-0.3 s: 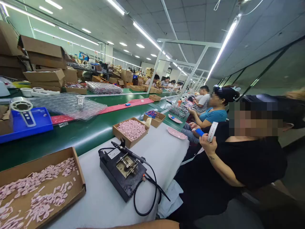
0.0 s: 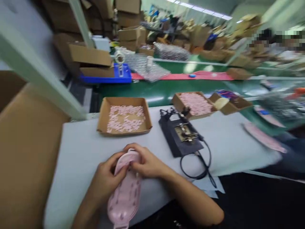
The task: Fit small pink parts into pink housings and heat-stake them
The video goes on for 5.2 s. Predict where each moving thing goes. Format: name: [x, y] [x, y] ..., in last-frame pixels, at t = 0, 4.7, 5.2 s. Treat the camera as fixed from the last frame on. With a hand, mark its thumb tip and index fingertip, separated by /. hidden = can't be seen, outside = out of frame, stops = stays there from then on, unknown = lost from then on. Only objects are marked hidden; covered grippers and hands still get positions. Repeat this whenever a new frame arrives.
pink oval housing: [125, 190] [124, 175] [124, 175]
right hand: [129, 166]/[122, 152] [184, 102]/[186, 100] [121, 125]/[122, 120]

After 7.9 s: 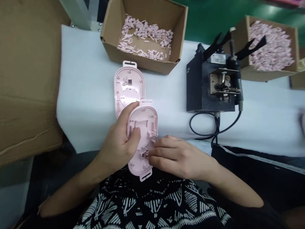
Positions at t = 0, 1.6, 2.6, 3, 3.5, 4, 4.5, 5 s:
pink oval housing: [142, 140] [152, 125] [157, 124] [154, 124] [149, 128] [157, 135] [167, 124] [164, 127]
soldering iron: [236, 71] [236, 71] [236, 71] [236, 71] [236, 71] [236, 71] [236, 71] outside
small pink plastic part: [147, 155] [138, 135] [145, 133] [143, 130] hidden hidden hidden hidden
left hand: [139, 129]/[139, 105] [145, 142]/[148, 127] [149, 139]/[159, 124] [140, 132]/[146, 121] [141, 136]/[147, 124] [150, 130]/[153, 119] [172, 109]/[164, 107] [167, 114]/[164, 112]
right hand: [155, 161]/[150, 160] [151, 139]/[141, 135] [151, 135]/[149, 132] [150, 131]/[150, 129] [148, 132]/[158, 114] [156, 127]/[163, 112] [265, 81]/[258, 77] outside

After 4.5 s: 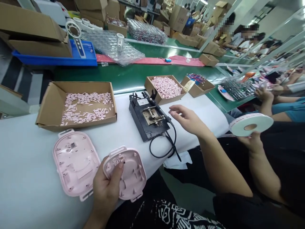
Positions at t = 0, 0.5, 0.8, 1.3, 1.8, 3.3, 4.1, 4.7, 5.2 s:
soldering iron: [161, 111] [175, 97] [171, 118] [163, 159] [161, 153] stops
left hand: [123, 159]/[121, 156] [124, 163]/[124, 159] [124, 163]/[126, 160] [124, 161]/[124, 163] [122, 162]/[123, 160] [123, 163]/[125, 160] stops
right hand: [171, 112]/[169, 109] [177, 108]/[170, 103] unknown

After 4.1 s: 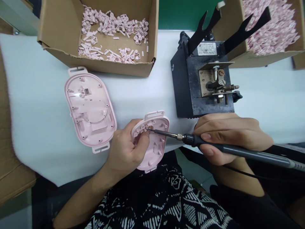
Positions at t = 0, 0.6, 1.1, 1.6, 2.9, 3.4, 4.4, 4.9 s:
pink oval housing: [90, 109] [90, 109] [90, 109] [90, 109] [107, 132] [108, 131] stops
pink oval housing: [151, 142] [151, 141] [151, 142] [152, 138] [149, 109] stops
soldering iron: [219, 146] [217, 146] [217, 147] hidden [145, 112] [139, 114] [141, 116] [138, 116]
left hand: [147, 132]/[150, 130] [147, 133]/[150, 130] [147, 133]/[150, 128] [151, 126]/[149, 117] [99, 118]/[97, 98] [99, 118]/[99, 100] [99, 118]/[100, 102] [99, 118]/[100, 102]

